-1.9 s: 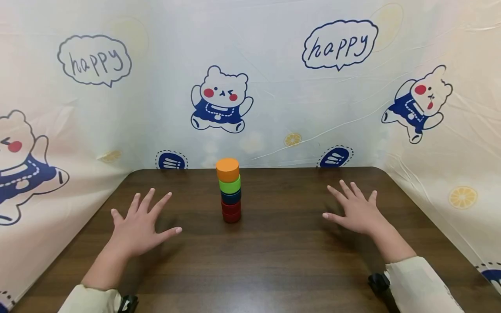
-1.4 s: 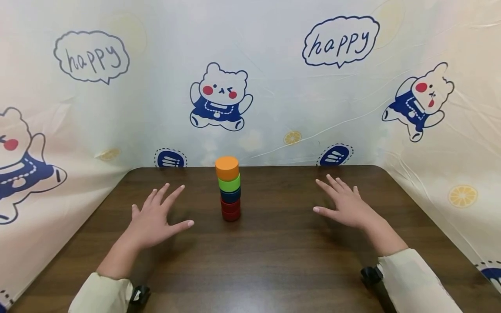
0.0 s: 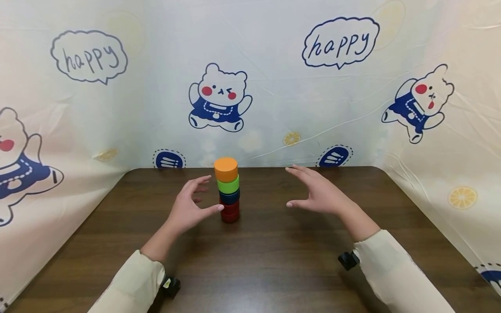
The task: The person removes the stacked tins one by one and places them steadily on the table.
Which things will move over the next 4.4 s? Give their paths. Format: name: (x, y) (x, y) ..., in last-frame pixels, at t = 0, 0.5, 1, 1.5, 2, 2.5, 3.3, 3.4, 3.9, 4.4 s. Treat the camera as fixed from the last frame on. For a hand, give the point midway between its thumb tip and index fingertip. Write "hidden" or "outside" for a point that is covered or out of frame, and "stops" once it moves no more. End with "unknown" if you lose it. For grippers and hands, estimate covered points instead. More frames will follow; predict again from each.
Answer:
orange round tin: (226, 169) (226, 169) (226, 169) (226, 169) (226, 169) (227, 170) (235, 169) (237, 169) (245, 171) (252, 173)
left hand: (209, 191) (216, 186) (222, 186) stops
right hand: (279, 187) (264, 182) (246, 175) (226, 171) (216, 169) (218, 170) (227, 170) (228, 170) (237, 172) (245, 175)

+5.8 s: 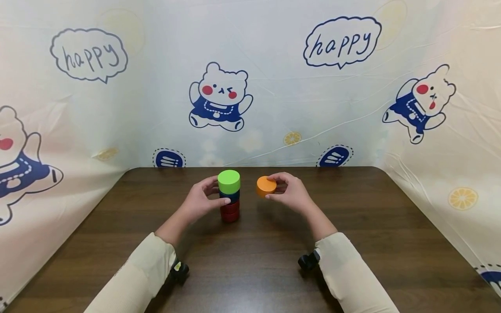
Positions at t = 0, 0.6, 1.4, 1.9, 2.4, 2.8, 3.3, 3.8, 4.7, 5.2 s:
orange round tin: (266, 186) (270, 193) (272, 198) (272, 198) (271, 198) (271, 202) stops
right hand: (260, 188) (263, 195) (266, 198) (265, 199) (265, 197) (266, 192) (261, 187) (256, 181) (240, 172) (229, 176)

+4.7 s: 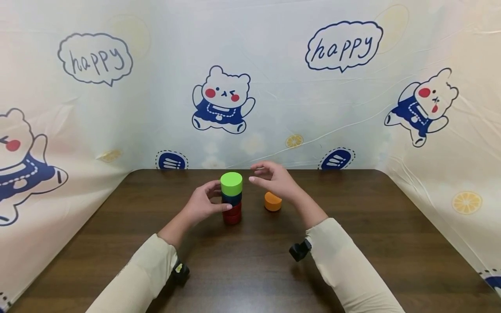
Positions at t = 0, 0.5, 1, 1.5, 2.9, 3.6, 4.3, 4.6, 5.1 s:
lime green round tin: (232, 183) (232, 183) (232, 183) (232, 184) (245, 184) (258, 188) (269, 189) (273, 188) (278, 191)
right hand: (242, 174) (231, 178) (225, 183) (226, 184) (241, 185) (253, 189) (264, 190) (268, 190) (273, 192)

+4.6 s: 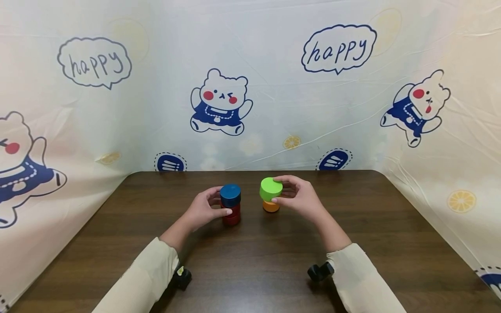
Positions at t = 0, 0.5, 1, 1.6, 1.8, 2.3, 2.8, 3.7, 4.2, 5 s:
lime green round tin: (271, 189) (276, 191) (282, 191) (285, 192) (287, 193) (291, 193) (295, 194) (298, 200) stops
right hand: (265, 190) (271, 192) (276, 193) (280, 194) (281, 194) (286, 194) (290, 195) (293, 201) (294, 203) (293, 193)

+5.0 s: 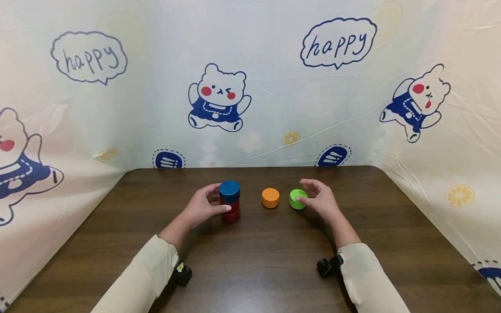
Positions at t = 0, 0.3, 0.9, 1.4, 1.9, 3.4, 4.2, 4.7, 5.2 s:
dark blue round tin: (229, 192) (229, 192) (229, 192) (229, 192) (229, 192) (229, 192) (230, 192) (238, 190) (257, 188)
right hand: (292, 190) (289, 188) (281, 187) (271, 189) (263, 187) (230, 189) (222, 192) (230, 190) (251, 188)

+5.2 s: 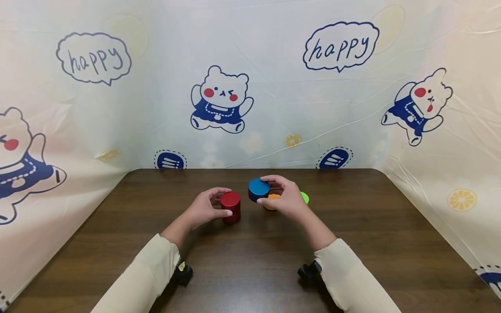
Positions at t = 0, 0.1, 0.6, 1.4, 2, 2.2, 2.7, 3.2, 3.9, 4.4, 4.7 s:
dark blue round tin: (259, 190) (263, 190) (282, 188) (297, 186) (310, 186) (313, 186) (319, 189) (321, 192) (325, 201) stops
right hand: (253, 189) (256, 190) (276, 188) (292, 186) (304, 186) (307, 186) (313, 189) (316, 192) (319, 200) (320, 200) (321, 195)

